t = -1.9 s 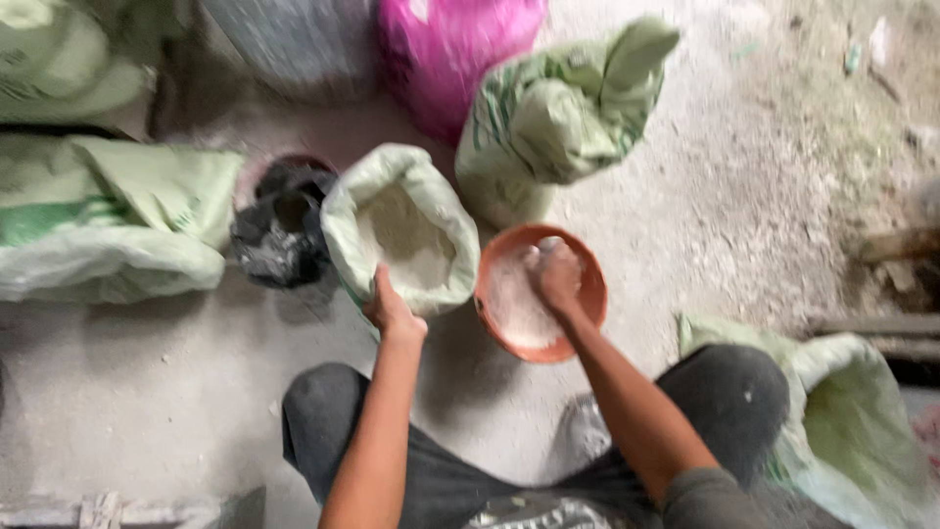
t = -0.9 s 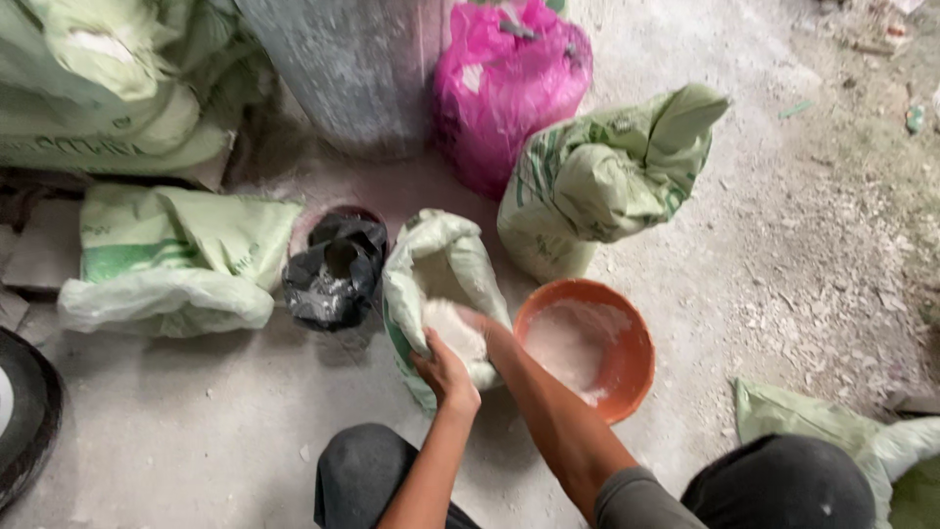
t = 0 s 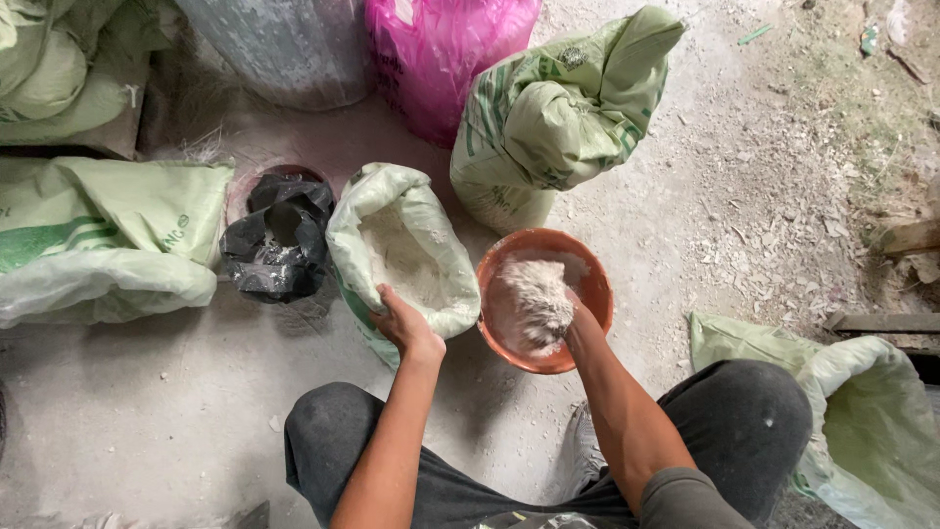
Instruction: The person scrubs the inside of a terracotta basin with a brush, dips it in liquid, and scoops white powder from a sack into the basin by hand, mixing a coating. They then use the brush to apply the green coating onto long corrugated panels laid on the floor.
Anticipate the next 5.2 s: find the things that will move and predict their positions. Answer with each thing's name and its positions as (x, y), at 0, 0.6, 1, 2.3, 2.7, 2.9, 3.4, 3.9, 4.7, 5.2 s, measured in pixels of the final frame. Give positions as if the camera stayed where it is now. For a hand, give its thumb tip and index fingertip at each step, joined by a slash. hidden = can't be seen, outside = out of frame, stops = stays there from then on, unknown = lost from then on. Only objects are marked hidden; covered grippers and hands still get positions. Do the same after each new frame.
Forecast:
left hand: (382, 286)/(372, 302) (390, 293)/(386, 302) (394, 300)/(387, 312) (369, 275)/(351, 284) (373, 276)/(349, 284) (377, 278)/(353, 288) (385, 287)/(377, 298) (393, 280)/(389, 288) (385, 275)/(376, 285) (386, 272)/(380, 282)
right hand: (527, 270)/(514, 271) (404, 253)/(409, 249) (379, 294)/(386, 291) (532, 263)/(512, 265) (528, 270)/(519, 275) (533, 271)/(531, 276) (373, 268)/(382, 261) (406, 307)/(414, 312) (530, 262)/(508, 262) (530, 281)/(525, 278)

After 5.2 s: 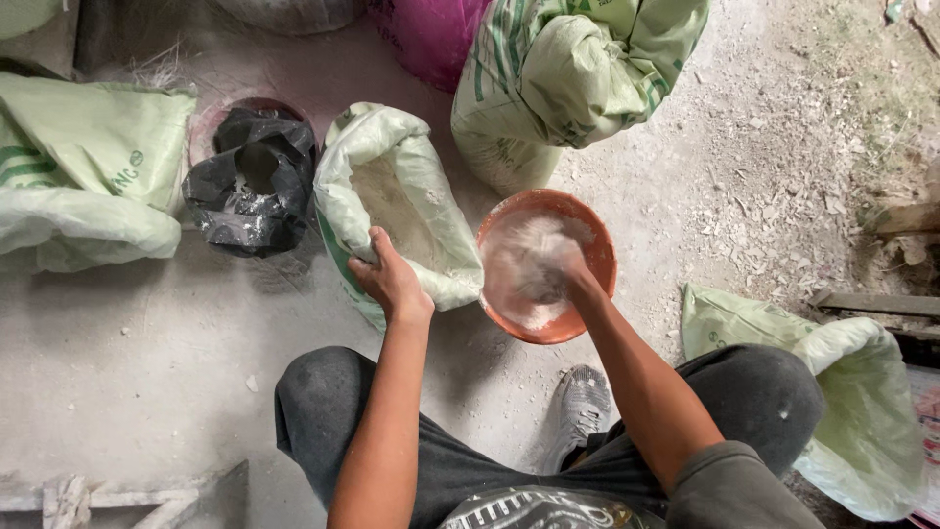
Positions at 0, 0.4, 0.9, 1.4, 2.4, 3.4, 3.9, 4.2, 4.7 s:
left hand: (373, 229)/(366, 239) (366, 233)/(356, 232) (372, 241)/(366, 237) (375, 233)/(370, 231) (361, 218)/(354, 217) (410, 320)/(416, 334) (550, 276)/(606, 281) (831, 166)/(806, 216) outside/(675, 528)
right hand: (524, 244)/(519, 241) (551, 232)/(552, 223) (360, 244)/(369, 237) (412, 237)/(401, 243) (522, 218)/(532, 231) (470, 226)/(468, 208) (573, 302)/(561, 286) (738, 371)/(725, 365) outside

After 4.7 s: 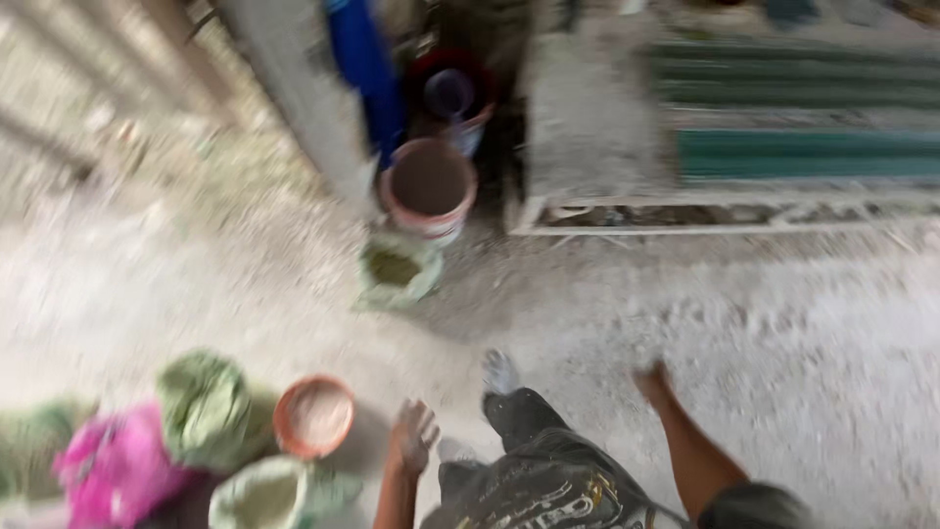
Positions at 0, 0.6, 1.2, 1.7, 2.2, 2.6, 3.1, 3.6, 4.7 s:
left hand: (405, 398)/(410, 385) (601, 295)/(591, 293) (638, 175)/(625, 175) (631, 137)/(616, 141) (676, 108)/(656, 113) (677, 108)/(657, 113) (682, 109)/(663, 116) (683, 100)/(666, 105) (656, 128)/(648, 143)
right hand: (614, 359)/(650, 338) (663, 369)/(669, 368) (701, 230)/(686, 231) (742, 170)/(730, 183) (707, 11)/(701, 17) (681, 1)/(682, 2) outside outside outside

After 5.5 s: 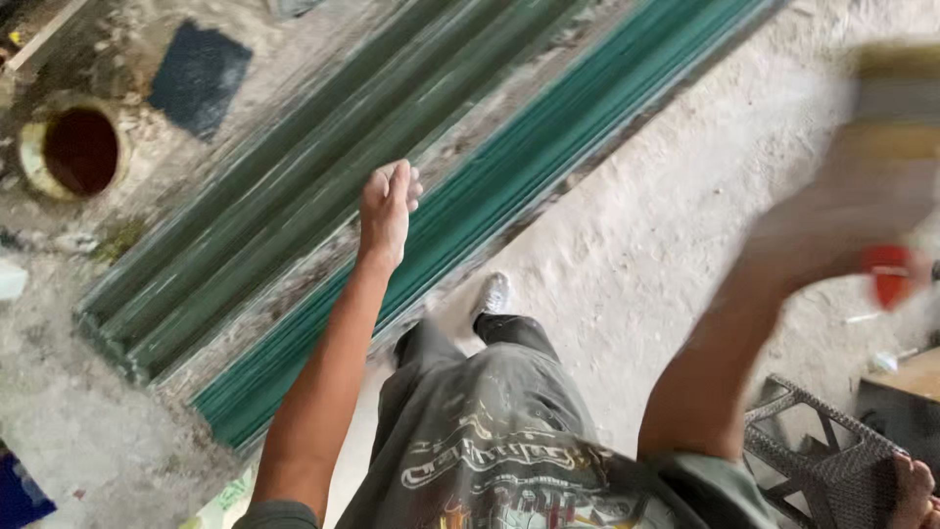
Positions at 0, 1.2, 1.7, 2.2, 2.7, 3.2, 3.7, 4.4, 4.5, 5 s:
wide paintbrush with red-tipped handle: (893, 162) outside outside outside outside outside (643, 44) (353, 299) (320, 334) (275, 354)
left hand: (402, 168)/(413, 172) outside outside outside outside (684, 40)/(655, 60) (582, 194)/(562, 195) (407, 365)/(407, 356) (378, 387)/(382, 376) (366, 411)/(372, 398)
right hand: (806, 185)/(825, 166) outside outside outside outside outside (613, 66)/(609, 56) (336, 303)/(335, 294) (304, 336)/(302, 327) (278, 351)/(272, 341)

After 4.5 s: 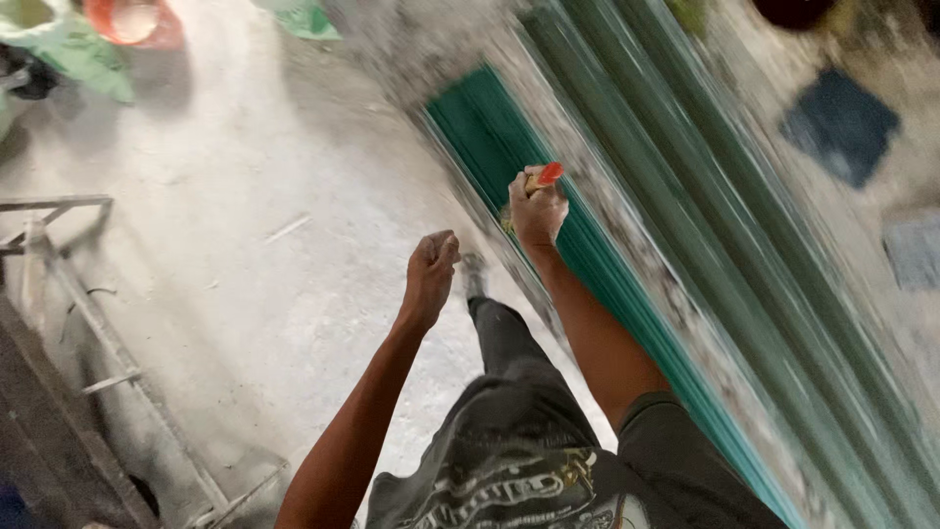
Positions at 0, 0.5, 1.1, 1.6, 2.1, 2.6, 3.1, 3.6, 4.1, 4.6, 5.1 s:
wide paintbrush with red-tipped handle: (529, 193) (517, 142) (507, 109) (547, 208) (695, 436) outside outside outside outside outside outside
left hand: (451, 237)/(453, 234) (420, 214)/(425, 214) (439, 234)/(443, 232) (452, 260)/(450, 253) (602, 392)/(592, 368) (701, 488)/(684, 461) outside outside outside outside outside
right hand: (519, 164)/(528, 163) (506, 131)/(515, 124) (484, 106)/(500, 104) (536, 215)/(544, 199) (687, 448)/(695, 436) outside outside outside outside outside outside

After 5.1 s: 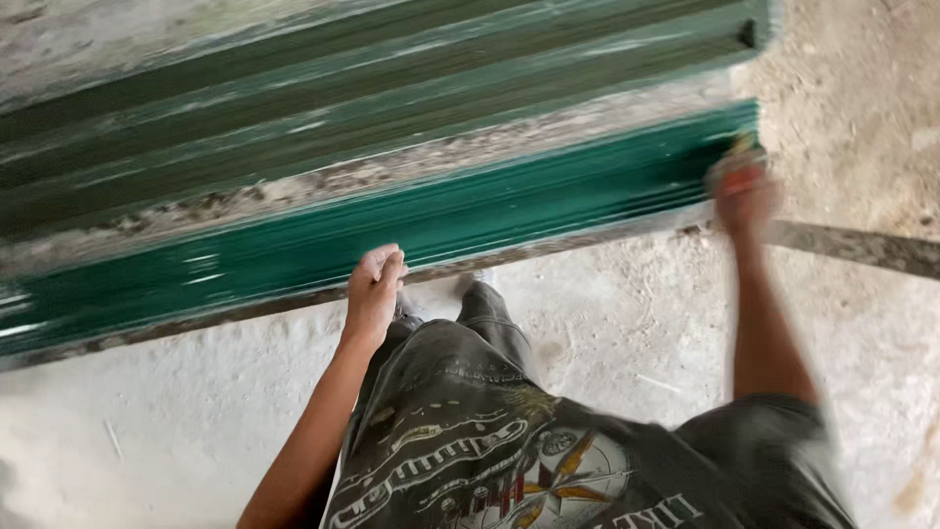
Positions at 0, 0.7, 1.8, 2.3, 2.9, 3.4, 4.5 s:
wide paintbrush with red-tipped handle: (740, 160) (319, 239) outside outside outside outside (25, 295)
left hand: (395, 256)/(396, 249) (210, 340)/(225, 325) outside outside outside outside outside
right hand: (721, 152)/(729, 155) (303, 246)/(310, 240) outside outside outside outside (29, 304)/(18, 281)

